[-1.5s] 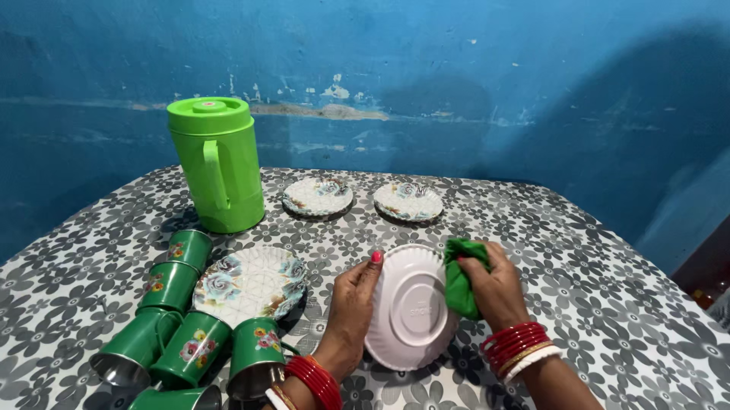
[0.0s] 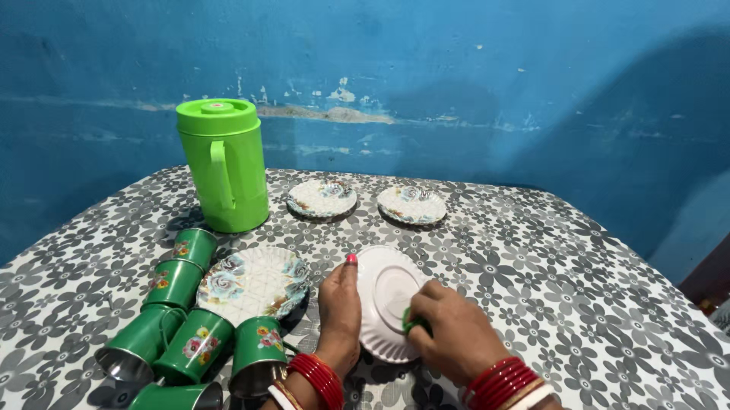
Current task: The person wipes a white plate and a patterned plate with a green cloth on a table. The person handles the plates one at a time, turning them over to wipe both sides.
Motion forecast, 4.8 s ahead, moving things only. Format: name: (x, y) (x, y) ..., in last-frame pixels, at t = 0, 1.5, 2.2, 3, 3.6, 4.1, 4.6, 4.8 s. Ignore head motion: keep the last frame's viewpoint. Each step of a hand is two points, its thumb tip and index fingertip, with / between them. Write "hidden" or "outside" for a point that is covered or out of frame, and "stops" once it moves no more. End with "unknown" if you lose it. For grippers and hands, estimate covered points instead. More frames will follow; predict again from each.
small floral plate with white underside: (394, 303) (400, 301) (404, 301) (405, 309) (410, 307) (412, 301) (417, 325) (415, 313)
green cloth: (413, 320) (408, 301) (418, 295) (408, 278) (421, 276) (451, 276) (429, 287) (452, 275)
left hand: (347, 259)/(369, 270) (364, 259)/(385, 277) (369, 261)/(390, 279) (372, 265)/(397, 274) (378, 267)/(399, 280) (373, 263)/(400, 273) (390, 270)/(412, 293) (381, 262)/(400, 286)
right hand: (415, 327)/(416, 328) (410, 298)/(405, 288) (419, 289)/(416, 274) (405, 269)/(396, 256) (423, 270)/(412, 260) (446, 256)/(443, 253) (425, 289)/(418, 273) (445, 262)/(440, 256)

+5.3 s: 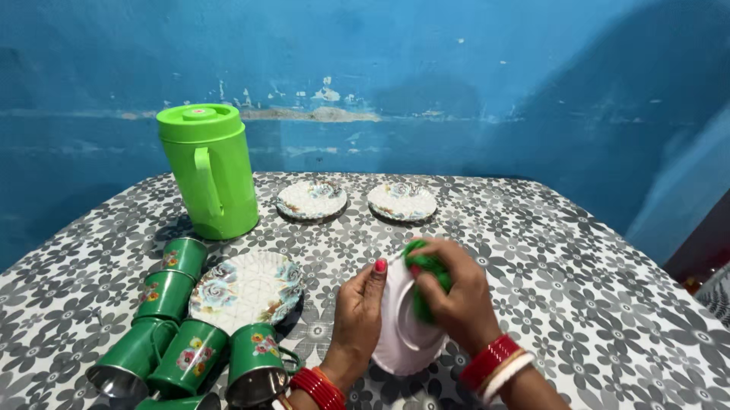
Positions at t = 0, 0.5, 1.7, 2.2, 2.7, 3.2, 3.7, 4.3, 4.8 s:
small floral plate with white underside: (408, 314) (417, 324) (403, 298) (409, 311) (412, 309) (405, 308) stops
green cloth: (425, 278) (441, 279) (447, 284) (437, 277) (446, 272) (431, 278) (437, 268) (423, 273) (434, 266)
left hand: (379, 267)/(398, 288) (383, 271)/(405, 302) (369, 262)/(393, 270) (380, 270)/(404, 287) (381, 263)/(404, 277) (369, 261)/(392, 280) (380, 267)/(402, 275) stops
right hand: (424, 271)/(417, 258) (434, 272)/(428, 264) (446, 260)/(441, 258) (435, 260)/(427, 252) (444, 252)/(451, 247) (440, 264)/(419, 255) (444, 256)/(445, 245) (435, 267)/(427, 246) (439, 266)/(435, 240)

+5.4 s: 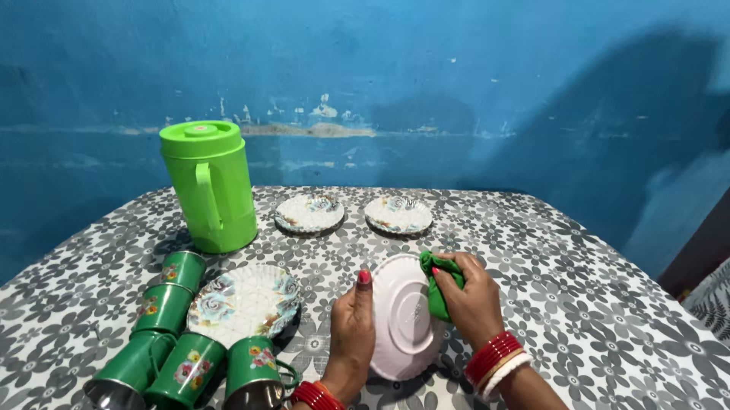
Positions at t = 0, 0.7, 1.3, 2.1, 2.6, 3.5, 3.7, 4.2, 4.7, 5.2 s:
small floral plate with white underside: (405, 318) (406, 311) (402, 319) (401, 315) (400, 312) (417, 328) (409, 319) (406, 316) (385, 312) (386, 310)
green cloth: (440, 285) (448, 288) (428, 282) (436, 283) (423, 284) (439, 281) (443, 287) (425, 286) (387, 305) (411, 296)
left hand: (360, 275)/(391, 301) (363, 276)/(388, 304) (361, 274)/(383, 306) (356, 272)/(386, 294) (362, 269)/(385, 298) (381, 282)/(405, 293) (376, 276)/(397, 291) (372, 279)/(393, 288) (341, 274)/(360, 287) (339, 274)/(363, 280)
right hand: (438, 272)/(434, 263) (447, 266)/(441, 266) (429, 278)/(425, 262) (433, 270)/(432, 263) (425, 278)/(421, 258) (435, 274)/(430, 265) (437, 269)/(435, 269) (423, 274)/(417, 265) (394, 316)/(387, 285) (416, 298)/(409, 275)

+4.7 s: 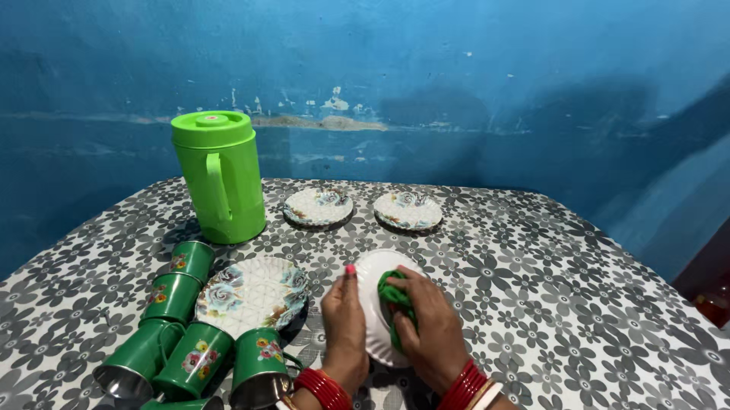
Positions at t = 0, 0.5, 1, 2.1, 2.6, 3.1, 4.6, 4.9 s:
small floral plate with white underside: (392, 309) (393, 307) (398, 310) (396, 309) (402, 315) (378, 298) (402, 310) (399, 309)
green cloth: (395, 302) (419, 293) (393, 306) (422, 299) (400, 312) (409, 318) (419, 300) (414, 301)
left hand: (348, 270)/(368, 283) (347, 269)/(371, 276) (352, 269)/(375, 276) (350, 271)/(372, 281) (356, 274)/(380, 287) (328, 262)/(354, 269) (356, 270)/(378, 283) (351, 269)/(373, 283)
right hand: (401, 314)/(395, 282) (425, 296)/(417, 272) (396, 310)/(386, 286) (419, 294)/(419, 284) (396, 312)/(393, 298) (405, 317)/(407, 312) (415, 295)/(417, 280) (411, 298)/(410, 285)

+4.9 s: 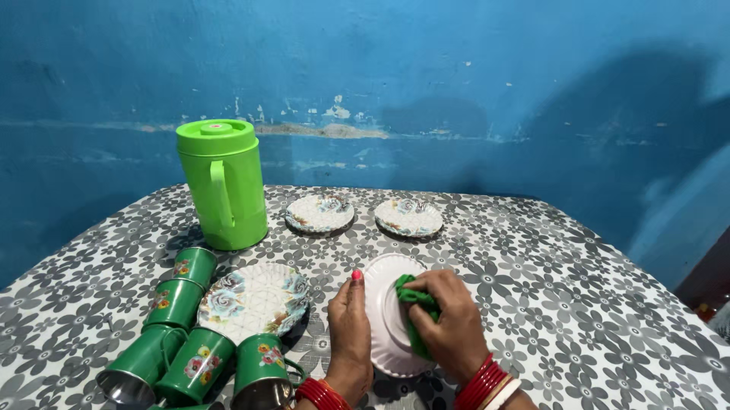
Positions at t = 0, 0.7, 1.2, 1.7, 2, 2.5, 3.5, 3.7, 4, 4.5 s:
small floral plate with white underside: (400, 315) (389, 307) (388, 307) (407, 316) (424, 328) (424, 327) (436, 336) (435, 350) (423, 326) (424, 325)
green cloth: (415, 307) (422, 309) (396, 323) (438, 297) (443, 292) (458, 292) (466, 297) (453, 306) (465, 296) (456, 293)
left hand: (353, 275)/(375, 290) (344, 275)/(368, 279) (340, 279)/(366, 286) (362, 279)/(389, 287) (392, 289)/(414, 303) (393, 288)/(412, 301) (397, 287)/(417, 314) (410, 292)/(421, 321) (390, 285)/(414, 297) (393, 290)/(419, 300)
right hand: (413, 305)/(412, 291) (422, 303)/(423, 294) (393, 330)/(391, 316) (436, 286)/(434, 274) (441, 281)/(435, 266) (450, 270)/(444, 269) (456, 279)/(449, 271) (443, 301)/(428, 282) (456, 275)/(449, 271) (447, 277)/(438, 267)

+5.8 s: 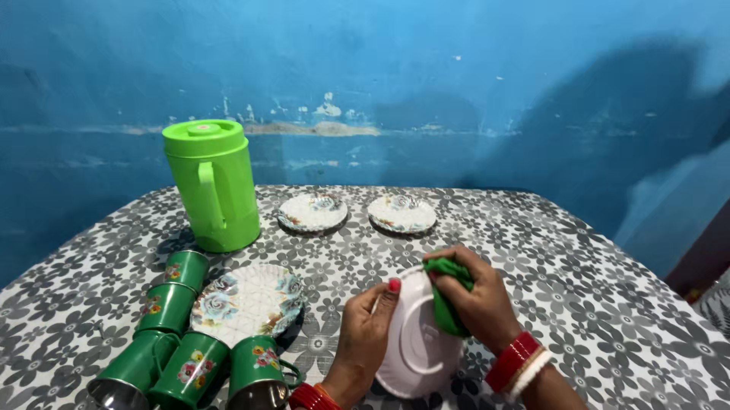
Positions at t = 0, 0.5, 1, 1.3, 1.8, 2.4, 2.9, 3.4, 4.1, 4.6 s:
small floral plate with white underside: (419, 333) (403, 292) (403, 298) (408, 309) (402, 309) (408, 314) (396, 301) (407, 307) (423, 327) (421, 318)
green cloth: (449, 294) (463, 286) (478, 303) (467, 312) (408, 303) (393, 309) (407, 311) (418, 294) (421, 277) (456, 293)
left hand: (392, 284)/(414, 298) (335, 279)/(354, 284) (368, 286)/(380, 285) (363, 294)/(373, 290) (359, 285)/(377, 282) (372, 280)/(394, 297) (356, 271)/(368, 268) (370, 277)/(387, 274) (403, 317)/(405, 283) (409, 308)/(414, 281)
right hand: (440, 281)/(432, 267) (473, 259)/(463, 245) (475, 280)/(451, 272) (451, 293)/(438, 287) (406, 302)/(401, 264) (395, 337)/(379, 308) (414, 323)/(405, 303) (424, 304)/(416, 280) (432, 314)/(412, 266) (453, 288)/(453, 267)

